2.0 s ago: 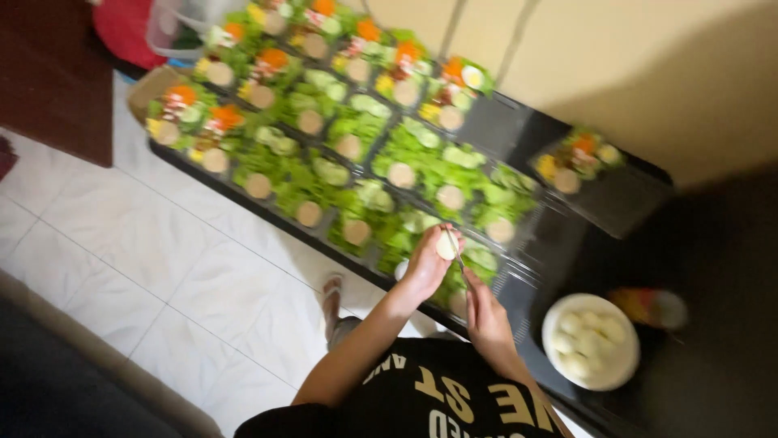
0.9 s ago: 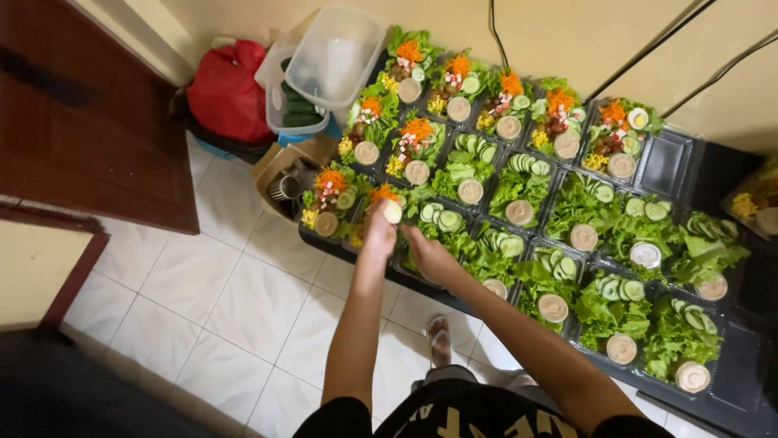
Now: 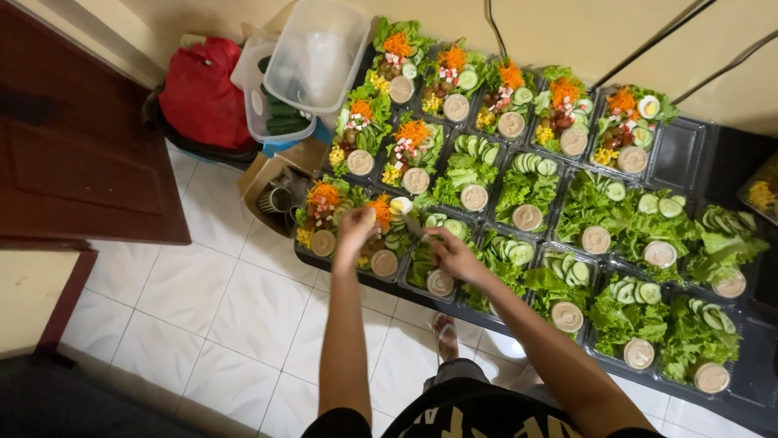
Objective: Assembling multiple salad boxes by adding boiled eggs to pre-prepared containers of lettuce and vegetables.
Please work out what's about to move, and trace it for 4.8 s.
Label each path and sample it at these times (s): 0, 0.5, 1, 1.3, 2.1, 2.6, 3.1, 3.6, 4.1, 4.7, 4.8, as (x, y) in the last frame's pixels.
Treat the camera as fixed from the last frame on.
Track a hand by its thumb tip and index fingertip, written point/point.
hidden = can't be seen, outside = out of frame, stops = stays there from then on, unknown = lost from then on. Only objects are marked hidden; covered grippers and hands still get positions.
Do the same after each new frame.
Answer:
small kitchen knife: (417, 230) (431, 217) (427, 211) (507, 238) outside outside outside outside outside (483, 170) (473, 158)
boiled egg half: (366, 196) (340, 185) (344, 192) (351, 190) stops
boiled egg half: hidden hidden hidden hidden hidden hidden outside outside (749, 300) (459, 163) (447, 154)
boiled egg half: hidden hidden hidden hidden hidden hidden outside outside outside (470, 155) (455, 144)
left hand: (373, 208)/(373, 217) (342, 179)/(335, 170) (344, 196)/(338, 187) (388, 198)/(389, 185) outside outside outside outside (748, 281)/(758, 280) (460, 149)/(462, 148) (447, 140)/(450, 140)
right hand: (434, 241)/(424, 233) (448, 234)/(441, 225) (440, 227)/(427, 212) (514, 257)/(511, 236) outside outside outside outside outside (497, 194)/(485, 173) (484, 181)/(471, 163)

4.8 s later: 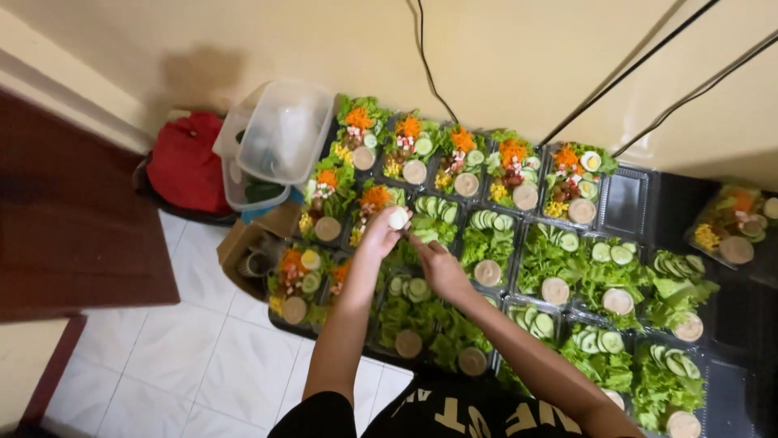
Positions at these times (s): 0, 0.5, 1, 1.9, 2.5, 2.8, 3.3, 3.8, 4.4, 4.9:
small kitchen knife: (410, 234) (428, 221) (480, 230) (512, 231) outside outside outside outside outside outside
boiled egg half: (400, 219) (389, 193) stops
boiled egg half: (396, 219) (385, 192) (388, 191) (344, 186) (356, 181) stops
left hand: (398, 207)/(402, 207) (396, 196)/(386, 188) (394, 198)/(386, 182) (345, 184)/(335, 175) (590, 264)/(600, 252) outside outside outside outside outside
right hand: (421, 255)/(409, 238) (445, 241)/(432, 228) (492, 258)/(483, 238) (526, 266)/(520, 246) (766, 411)/(771, 399) outside outside outside outside outside

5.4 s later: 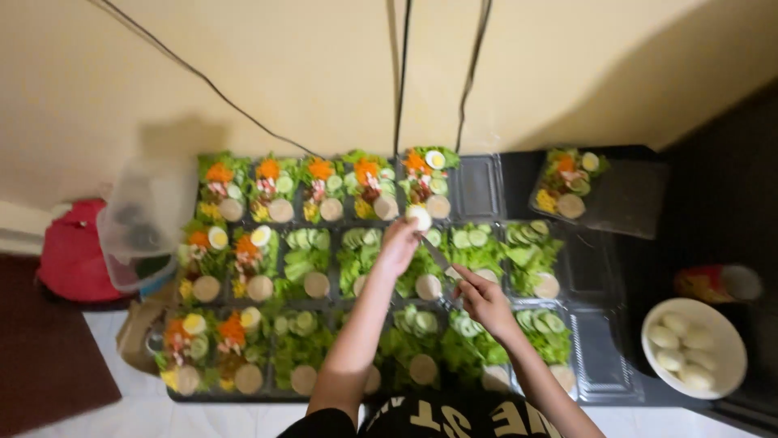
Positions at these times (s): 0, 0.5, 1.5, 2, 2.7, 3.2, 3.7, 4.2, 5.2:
small kitchen knife: (438, 257) (467, 236) (489, 244) (537, 264) (719, 427) (770, 431) outside (694, 371) (345, 290)
boiled egg half: (421, 219) (389, 163) stops
boiled egg half: (415, 218) (384, 194) (330, 153) hidden hidden hidden hidden (334, 167) (334, 167)
boiled egg half: hidden hidden hidden hidden hidden hidden (736, 376) (667, 347) (334, 262)
boiled egg half: hidden hidden hidden hidden hidden hidden (722, 371) (654, 343) (329, 262)
left hand: (420, 216)/(417, 211) (390, 170)/(385, 151) (335, 158)/(331, 144) (370, 186)/(369, 172) (649, 321)/(657, 312) (643, 315)/(652, 299) (735, 352)/(748, 359) (663, 325)/(676, 330) (333, 266)/(334, 249)
right hand: (465, 285)/(456, 267) (480, 255)/(477, 241) (499, 269)/(499, 252) (540, 294)/(544, 276) outside/(720, 434) outside outside (682, 426)/(700, 396) (360, 302)/(350, 284)

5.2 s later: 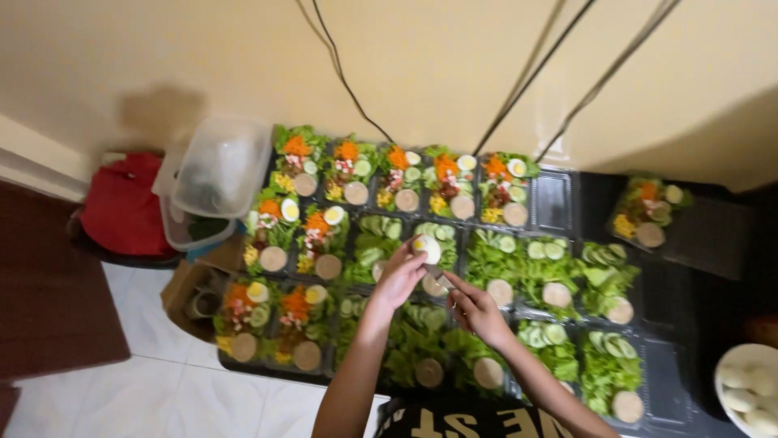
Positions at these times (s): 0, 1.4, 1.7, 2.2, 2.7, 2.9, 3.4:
small kitchen knife: (440, 279) (460, 238) (487, 246) (758, 435) (759, 381) outside outside
white bowl of boiled eggs: (752, 389) (752, 389) (752, 389) (752, 389) (752, 389) (756, 391) outside
boiled egg half: (429, 249) (365, 148) (365, 148) (365, 148) hidden hidden hidden
boiled egg half: (423, 248) (308, 123) (323, 142) (323, 142) hidden hidden hidden
left hand: (427, 253)/(426, 237) (312, 131)/(308, 119) (317, 155)/(319, 158) (480, 250)/(484, 245) (713, 419)/(697, 419) (702, 400)/(679, 384) outside
right hand: (456, 293)/(445, 274) (476, 258)/(472, 245) (502, 265)/(497, 253) (739, 436)/(771, 434) outside outside outside

